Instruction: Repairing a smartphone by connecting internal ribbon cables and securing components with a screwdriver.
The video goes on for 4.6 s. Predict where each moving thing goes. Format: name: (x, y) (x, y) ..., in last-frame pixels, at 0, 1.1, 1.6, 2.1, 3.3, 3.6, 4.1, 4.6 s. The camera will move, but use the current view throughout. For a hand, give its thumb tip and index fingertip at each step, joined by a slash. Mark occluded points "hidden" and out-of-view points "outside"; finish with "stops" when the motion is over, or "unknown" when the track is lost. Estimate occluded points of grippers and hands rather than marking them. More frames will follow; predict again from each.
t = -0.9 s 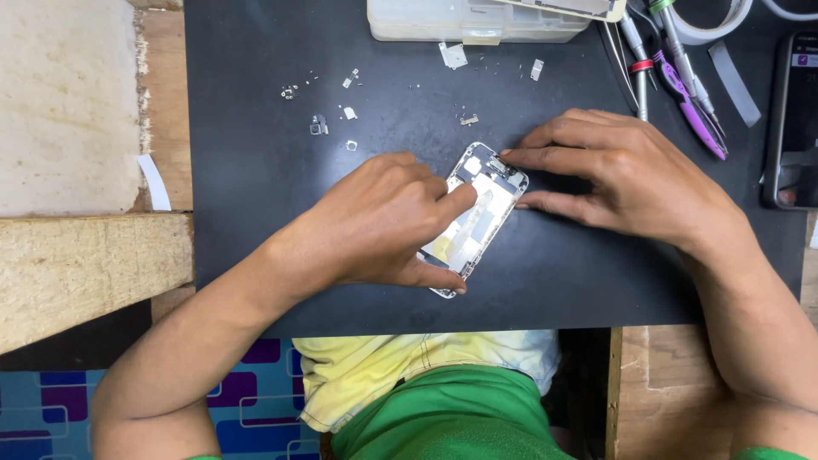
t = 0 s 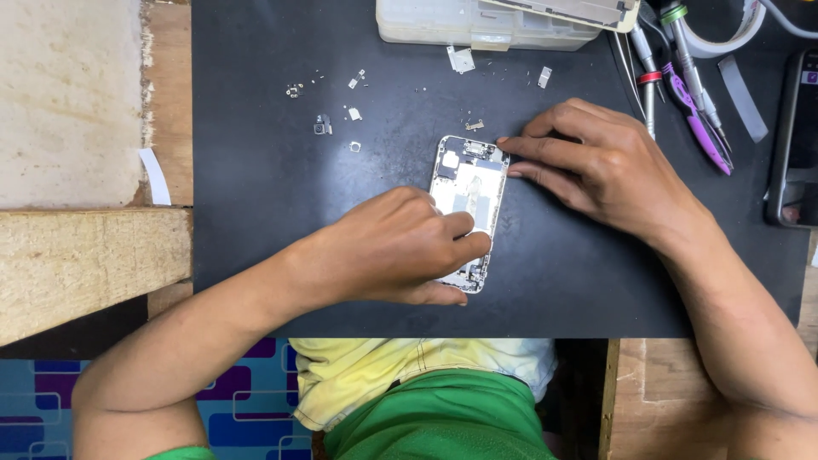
silver precision screwdriver with red cap: (651, 128) (651, 128) (651, 128) (661, 133) outside outside (541, 31) (551, 18)
left hand: (460, 302)/(456, 245) (496, 241)/(473, 154) (496, 246)/(482, 150) (496, 242)/(484, 154) (459, 144)/(447, 133) (458, 140)/(445, 137) stops
right hand: (508, 172)/(501, 144) (651, 97)/(657, 94) (655, 112)/(668, 112) (642, 133)/(662, 142) (527, 62)/outside (522, 61)/outside (531, 65)/outside (527, 63)/outside

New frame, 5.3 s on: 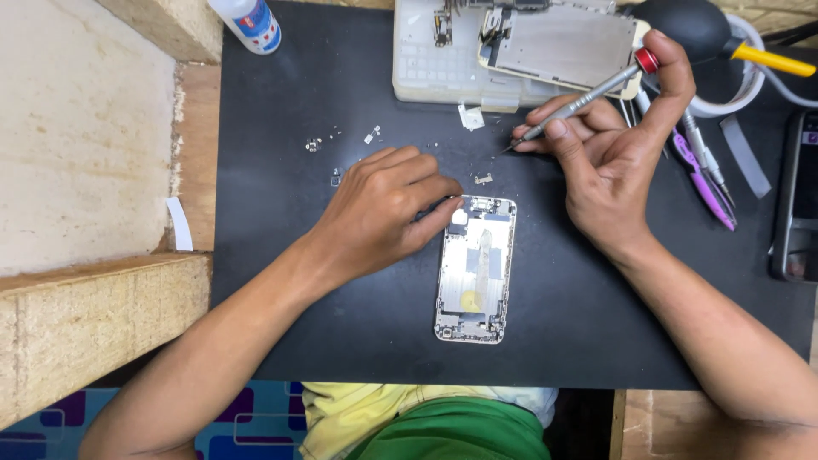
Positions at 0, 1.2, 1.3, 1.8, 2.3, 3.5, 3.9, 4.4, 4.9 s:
silver precision screwdriver with red cap: (580, 102) (578, 103) (578, 103) (578, 103) (563, 171) (542, 179) (529, 192) (519, 198) (521, 199)
left hand: (462, 198)/(455, 195) (461, 200)/(454, 195) (460, 199)/(455, 195) (459, 200)/(454, 195) (454, 199)/(447, 199) (449, 198)/(441, 204) stops
right hand: (550, 117)/(647, 48) (550, 109)/(651, 40) (551, 110)/(650, 41) (551, 111)/(650, 42) (533, 188)/(618, 139) (514, 196)/(581, 151) (515, 204)/(560, 175) (498, 207)/(543, 189) (500, 202)/(546, 197)

